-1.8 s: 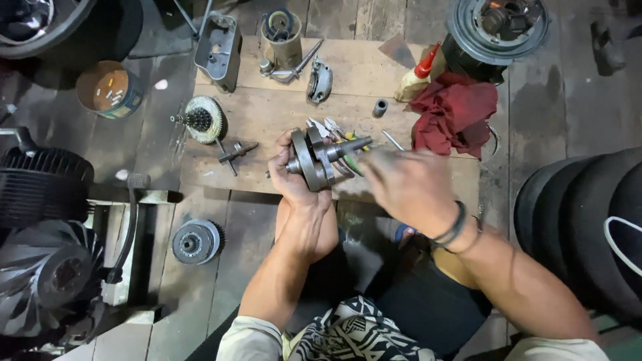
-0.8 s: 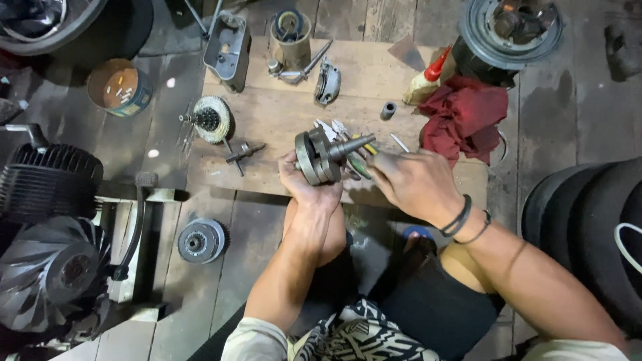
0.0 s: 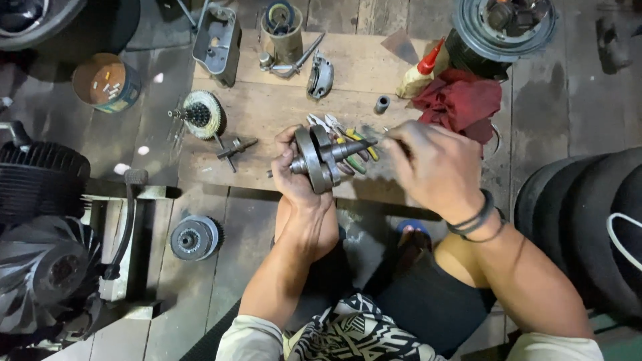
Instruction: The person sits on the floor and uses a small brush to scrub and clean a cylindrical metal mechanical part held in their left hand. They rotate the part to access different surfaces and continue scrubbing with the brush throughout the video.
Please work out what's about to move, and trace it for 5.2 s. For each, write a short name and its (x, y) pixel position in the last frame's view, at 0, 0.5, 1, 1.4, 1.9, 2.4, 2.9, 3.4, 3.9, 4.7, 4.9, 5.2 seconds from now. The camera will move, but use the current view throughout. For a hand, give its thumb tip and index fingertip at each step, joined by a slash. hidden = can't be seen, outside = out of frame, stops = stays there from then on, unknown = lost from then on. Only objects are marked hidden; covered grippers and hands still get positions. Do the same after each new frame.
metal crankshaft with connecting rod: (316, 158) (309, 155) (307, 152) (309, 153) (310, 152) (314, 177) (325, 184) (330, 179) (336, 170) (348, 165) stops
small brush with pale handle: (381, 137) (366, 162) (364, 156) (366, 149) (379, 152) (414, 138) (419, 173) (426, 174) (418, 137) (432, 126) stops
left hand: (287, 151)/(292, 131) (284, 149)/(288, 142) (287, 143)/(297, 165) (289, 142)/(299, 166) (289, 140)/(300, 166) (286, 164)/(310, 136) (298, 171)/(325, 145) (305, 168)/(330, 140) (308, 151)/(326, 133) (320, 133)/(340, 132) (286, 133)/(339, 131) (296, 132)/(343, 132)
right hand: (386, 144)/(389, 142) (370, 171)/(381, 175) (367, 161)/(378, 166) (367, 152)/(370, 152) (390, 149)/(395, 164) (423, 144)/(415, 138) (404, 180)/(411, 181) (404, 188)/(411, 187) (418, 145)/(422, 135) (427, 130)/(434, 119) stops

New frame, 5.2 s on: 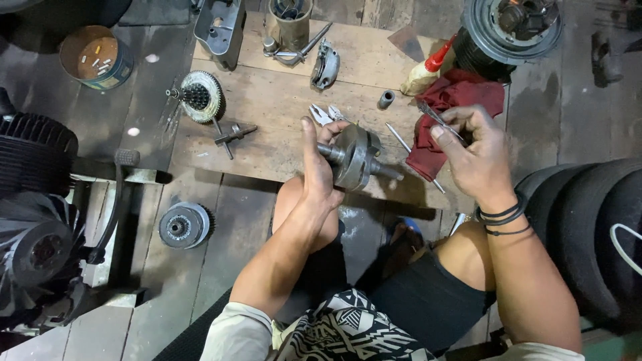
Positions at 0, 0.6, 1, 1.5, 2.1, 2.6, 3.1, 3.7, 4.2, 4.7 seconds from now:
metal crankshaft with connecting rod: (354, 158) (364, 176) (362, 169) (355, 161) (355, 158) (362, 153) (370, 160) (376, 152) (412, 135) (431, 116)
small brush with pale handle: (441, 122) (446, 123) (449, 122) (447, 122) (449, 123) (441, 122) (410, 147) (413, 133) (467, 110) (491, 109)
left hand: (303, 119)/(350, 122) (360, 163)/(369, 138) (347, 152)/(359, 134) (328, 123)/(353, 128) (318, 111)/(352, 126) (359, 125)/(349, 120) (374, 136)/(356, 122) (372, 173)/(355, 104) (409, 170)/(407, 136) (398, 198)/(403, 191)
right hand: (438, 129)/(444, 118) (446, 129)/(452, 118) (450, 129)/(454, 119) (448, 130)/(452, 120) (449, 130)/(452, 121) (450, 133)/(442, 119) (394, 155)/(406, 157) (401, 143)/(408, 142) (439, 117)/(440, 126) (457, 113)/(458, 130)

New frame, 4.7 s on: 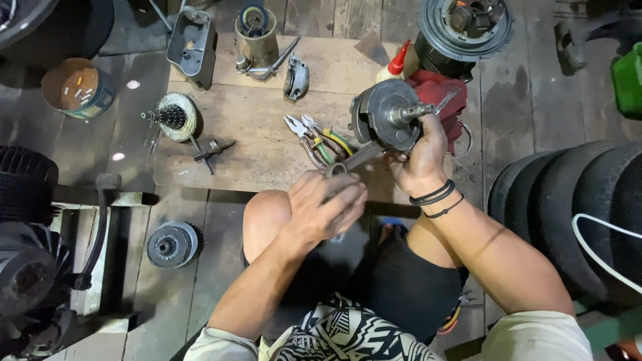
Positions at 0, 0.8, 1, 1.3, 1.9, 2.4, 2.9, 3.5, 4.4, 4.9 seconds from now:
metal crankshaft with connecting rod: (389, 116) (338, 150) (330, 151) (322, 149) (324, 148) (320, 147) stops
small brush with pale handle: (442, 104) (392, 124) (378, 136) (394, 111) (408, 161) (371, 189) (384, 177) (379, 179) (371, 175) (373, 175)
left hand: (364, 197)/(367, 190) (320, 139)/(308, 135) (317, 139)/(305, 130) (313, 135)/(295, 133) (315, 129)/(302, 126) (310, 134)/(296, 129) stops
right hand: (412, 112)/(416, 127) (353, 131)/(367, 135) (353, 138)/(364, 141) (404, 121)/(394, 108) (389, 153)/(386, 149) (351, 180)/(370, 186) (363, 168)/(371, 170) (362, 171)/(368, 173) (351, 170)/(357, 161) (349, 167)/(355, 160)

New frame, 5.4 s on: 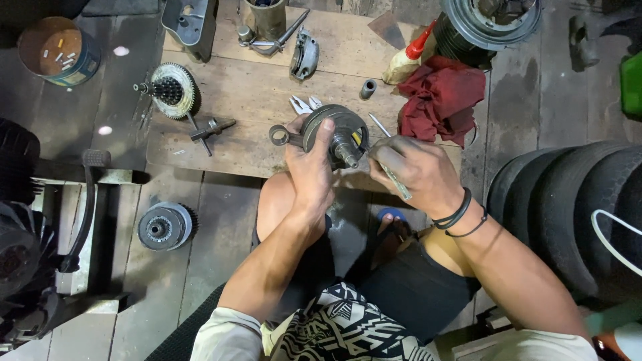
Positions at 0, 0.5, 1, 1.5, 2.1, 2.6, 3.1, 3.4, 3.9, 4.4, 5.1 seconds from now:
small brush with pale handle: (388, 173) (392, 172) (393, 167) (383, 177) (382, 168) (389, 168) (384, 174) (382, 170) (379, 168) (381, 162) (380, 162)
left hand: (330, 118)/(311, 114) (330, 120)/(311, 114) (332, 120)/(311, 113) (337, 120)/(311, 112) (348, 120)/(321, 109) (337, 120)/(314, 113) (338, 118)/(312, 111) (338, 117)/(310, 108) (335, 119)/(308, 111) (340, 116)/(314, 109) (343, 120)/(316, 112)

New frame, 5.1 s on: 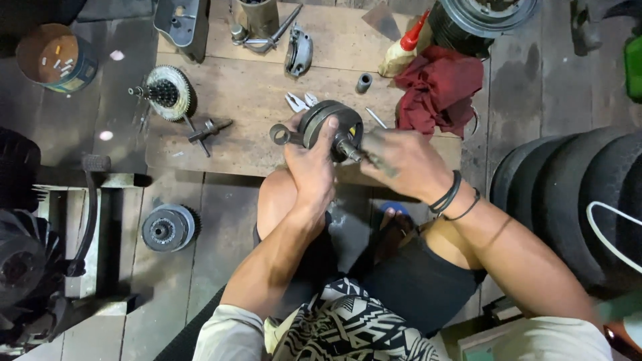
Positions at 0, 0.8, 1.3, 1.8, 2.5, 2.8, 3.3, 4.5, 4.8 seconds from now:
metal crankshaft with connecting rod: (331, 131) (336, 138) (338, 136) (342, 136) (343, 142) (349, 148) (343, 145) stops
small brush with pale handle: (376, 160) (419, 141) (426, 135) (424, 136) (426, 137) (403, 169) (393, 177) (402, 174) (406, 173)
left hand: (337, 120)/(310, 113) (324, 111)/(316, 115) (324, 112)/(320, 128) (327, 115)/(332, 130) (328, 114)/(328, 128) (341, 126)/(329, 119) (326, 120)/(324, 117) (325, 122)/(323, 120) (331, 122)/(328, 120)
right hand: (358, 157)/(373, 156) (398, 127)/(399, 127) (402, 118)/(403, 118) (400, 120)/(402, 118) (399, 119)/(402, 121) (371, 150)/(382, 153) (362, 166)/(376, 160) (372, 159)/(383, 153) (373, 157)/(388, 155)

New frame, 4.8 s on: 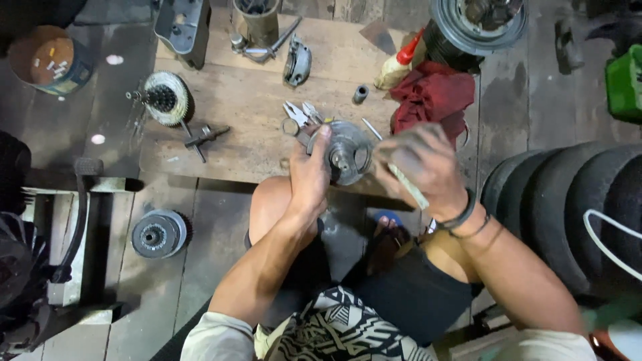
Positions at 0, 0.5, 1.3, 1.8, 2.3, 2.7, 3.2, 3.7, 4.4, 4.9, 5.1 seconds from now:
small brush with pale handle: (403, 179) (394, 195) (405, 177) (396, 171) (393, 190) (407, 181) (389, 176) (391, 177) (398, 174) (393, 176) (394, 179)
right hand: (371, 163)/(385, 161) (364, 186)/(376, 180) (381, 178)/(381, 161) (374, 156)/(379, 162) (368, 178)/(376, 182) (383, 166)/(385, 167) (377, 160)/(380, 165) (369, 160)/(376, 166) (371, 161)/(380, 166) (367, 163)/(379, 168) (367, 167)/(378, 175)

